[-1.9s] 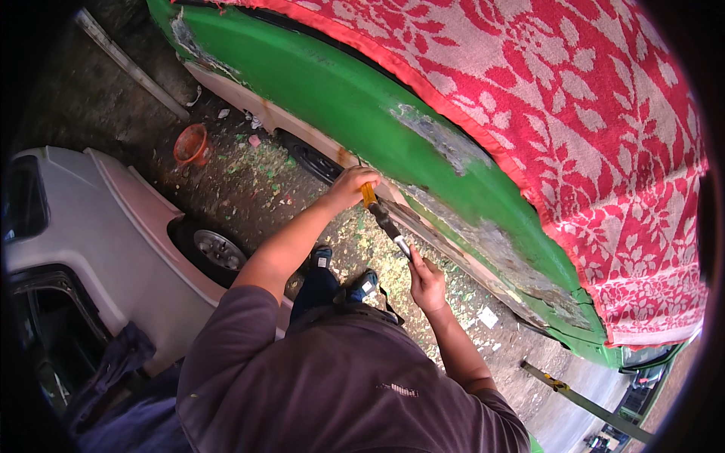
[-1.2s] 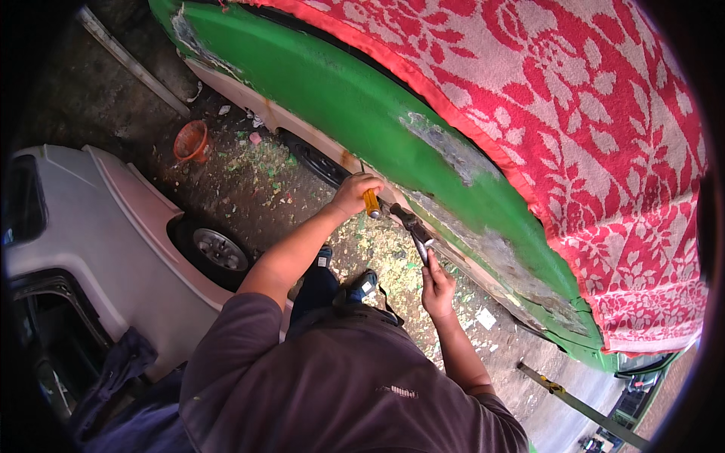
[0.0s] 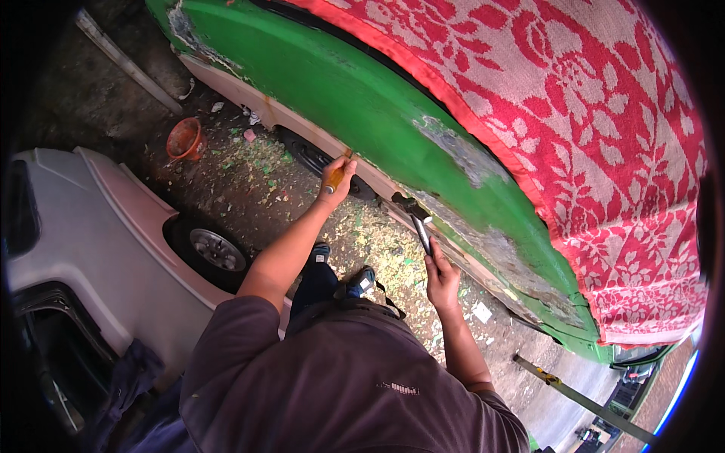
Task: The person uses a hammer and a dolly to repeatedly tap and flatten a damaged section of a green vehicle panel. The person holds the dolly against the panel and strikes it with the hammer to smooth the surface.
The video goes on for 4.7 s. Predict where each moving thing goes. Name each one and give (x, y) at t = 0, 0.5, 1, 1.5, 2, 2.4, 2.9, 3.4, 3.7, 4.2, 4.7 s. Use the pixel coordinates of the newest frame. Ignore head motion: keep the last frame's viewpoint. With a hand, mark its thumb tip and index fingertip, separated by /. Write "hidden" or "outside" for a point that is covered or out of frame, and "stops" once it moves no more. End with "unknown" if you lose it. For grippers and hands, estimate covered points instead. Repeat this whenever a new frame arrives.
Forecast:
metal body hammer: (420, 229) (404, 211) (396, 211) (357, 165) (293, 173) (304, 168) (332, 148) (335, 132) (346, 133) (365, 121) (323, 158)
yellow-handled screwdriver: (338, 174) (319, 152) (321, 146) (333, 150) (335, 154) (333, 152) (338, 147) (344, 145) (349, 143) (334, 145) (338, 155)
left hand: (357, 162)/(350, 170) (338, 146)/(343, 146) (342, 143)/(337, 153) (349, 149)/(346, 157) (351, 151)/(349, 156) (351, 151)/(348, 156) (356, 149)/(350, 155) (358, 148)/(353, 152) (361, 148)/(357, 149) (351, 145)/(344, 151) (352, 154)/(347, 159)
right hand: (426, 258)/(431, 237) (410, 245)/(417, 222) (398, 246)/(408, 223) (379, 202)/(377, 175) (350, 203)/(319, 173) (354, 208)/(324, 176) (373, 185)/(354, 156) (381, 182)/(356, 150) (389, 182)/(367, 149) (395, 170)/(389, 137) (369, 185)/(342, 160)

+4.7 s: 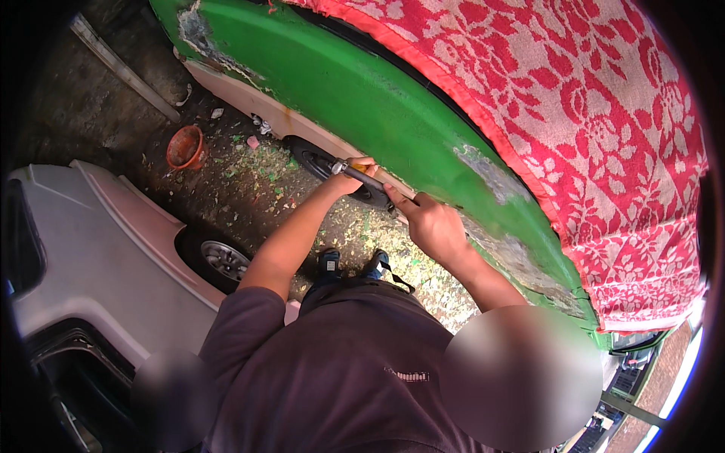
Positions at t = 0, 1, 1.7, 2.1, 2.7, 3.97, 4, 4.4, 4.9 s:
metal body hammer: (368, 181) (419, 145) (351, 202) (347, 196) (361, 194) (418, 167) (417, 167) (428, 176) (431, 201)
yellow-handled screwdriver: (360, 168) (353, 164) (351, 180) (353, 174) (361, 165) (339, 181) (341, 183) (355, 186) (361, 188)
left hand: (374, 167)/(368, 172) (373, 163)/(367, 169) (371, 174)/(364, 180) (373, 169)/(367, 174) (378, 164)/(372, 169) (358, 175)/(350, 176) (360, 176)/(351, 177) (366, 184)/(359, 182) (369, 183)/(366, 182)
right hand: (412, 206)/(389, 183) (446, 189)/(441, 159) (404, 227)/(374, 204) (402, 227)/(370, 201) (406, 226)/(383, 200) (444, 205)/(442, 184) (444, 206)/(442, 184) (448, 216)/(450, 193) (446, 240)/(449, 219)

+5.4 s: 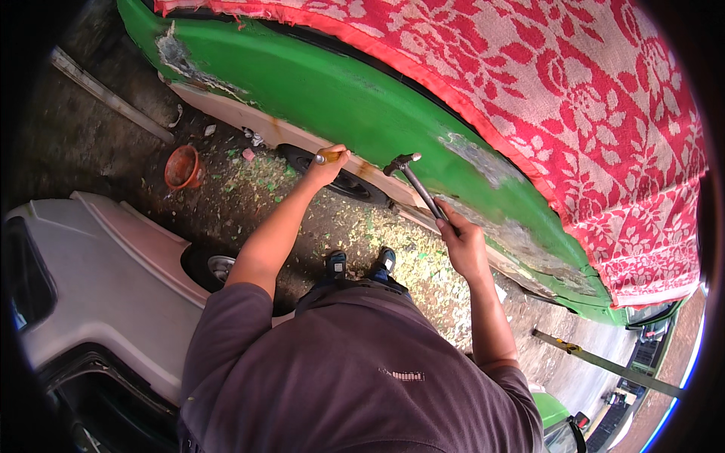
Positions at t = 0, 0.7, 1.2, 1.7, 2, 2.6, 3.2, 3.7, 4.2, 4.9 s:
metal body hammer: (418, 186) (338, 142) (354, 125) (353, 133) (371, 132) (368, 127) (364, 125) (362, 128) (358, 147) (398, 143)
yellow-handled screwdriver: (332, 156) (341, 146) (346, 142) (352, 145) (349, 142) (349, 144) (350, 146) (346, 148) (342, 153) (325, 179)
left hand: (351, 154)/(344, 160) (357, 148)/(353, 150) (360, 145)/(354, 148) (362, 146)/(355, 148) (361, 147)/(355, 150) (362, 147)/(355, 149) (362, 147)/(354, 153) (359, 151)/(355, 153) (360, 153)/(358, 155) (346, 167)/(340, 175)
right hand: (439, 222)/(438, 199) (386, 177)/(362, 150) (405, 176)/(378, 141) (398, 172)/(378, 143) (410, 176)/(392, 145) (410, 180)/(388, 147) (406, 171)/(387, 138) (408, 171)/(384, 137) (407, 180)/(384, 151) (425, 185)/(421, 158)

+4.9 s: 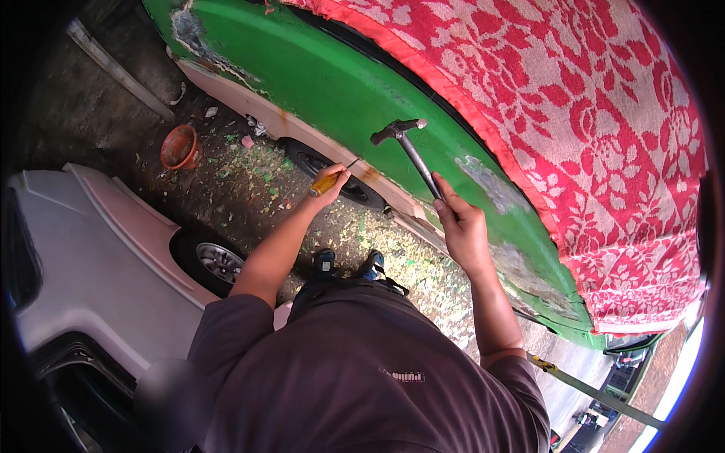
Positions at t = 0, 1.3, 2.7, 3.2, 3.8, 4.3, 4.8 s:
metal body hammer: (415, 157) (367, 147) (416, 145) (426, 165) (432, 200) (429, 225) (410, 229)
yellow-handled screwdriver: (328, 180) (356, 151) (330, 148) (350, 187) (376, 182) (375, 184) (373, 192)
left hand: (352, 170)/(344, 177) (371, 160)/(366, 159) (351, 150)/(342, 155) (362, 181)/(354, 179) (372, 179)/(373, 177) (373, 180)/(373, 177) (370, 185)/(373, 183)
right hand: (436, 204)/(436, 176) (411, 195)/(394, 163) (434, 196)/(436, 167) (438, 211)/(443, 185) (441, 240)/(447, 217) (430, 257)/(434, 238) (422, 263)/(425, 244)

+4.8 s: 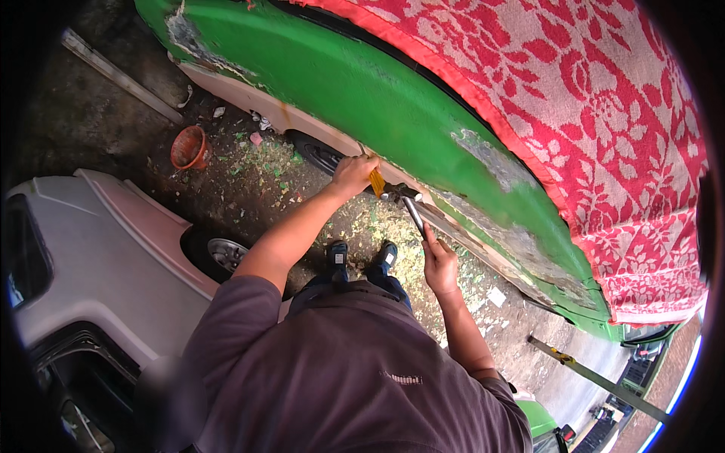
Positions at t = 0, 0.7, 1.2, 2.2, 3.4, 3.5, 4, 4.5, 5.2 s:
metal body hammer: (412, 212) (437, 204) (442, 198) (369, 215) (371, 218) (363, 228) (376, 213) (362, 219) (373, 195)
yellow-handled screwdriver: (375, 178) (372, 175) (351, 179) (354, 173) (346, 178) (346, 182) (344, 172) stops
left hand: (372, 171)/(374, 169) (374, 171)/(374, 168) (367, 163)/(360, 168) (370, 162)/(362, 164) (364, 166)/(354, 173) (364, 166)/(355, 173) (366, 156)/(358, 166) stops
right hand: (427, 247)/(428, 227) (439, 242)/(447, 221) (445, 237)/(452, 215) (410, 245)/(389, 223) (399, 236)/(405, 223) (396, 236)/(406, 227) (402, 226)/(414, 222) (390, 227)/(404, 223) (396, 216)/(409, 216)

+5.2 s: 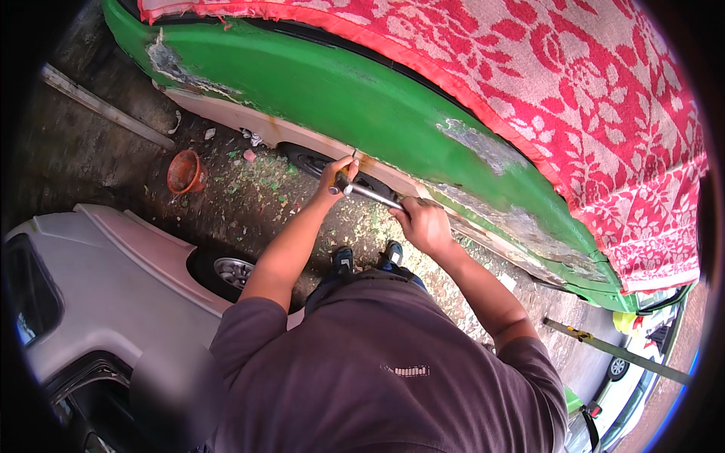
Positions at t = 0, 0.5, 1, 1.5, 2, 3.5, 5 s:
metal body hammer: (369, 195) (461, 190) (507, 236) (516, 241) (515, 250) (509, 238) (517, 240)
yellow-handled screwdriver: (342, 177) (325, 177) (350, 175) (382, 197) (428, 220) (416, 218) (441, 228)
left hand: (360, 163)/(351, 170) (344, 165)/(336, 170) (377, 171)/(367, 175) (407, 192)/(395, 196) (446, 213)/(436, 214) (431, 214)/(425, 212) (449, 232)/(446, 227)
right hand: (394, 213)/(407, 212) (450, 213)/(448, 217) (489, 245)/(482, 241) (506, 256)/(507, 247) (511, 266)/(515, 274) (505, 258)/(510, 267) (511, 260)/(515, 270)

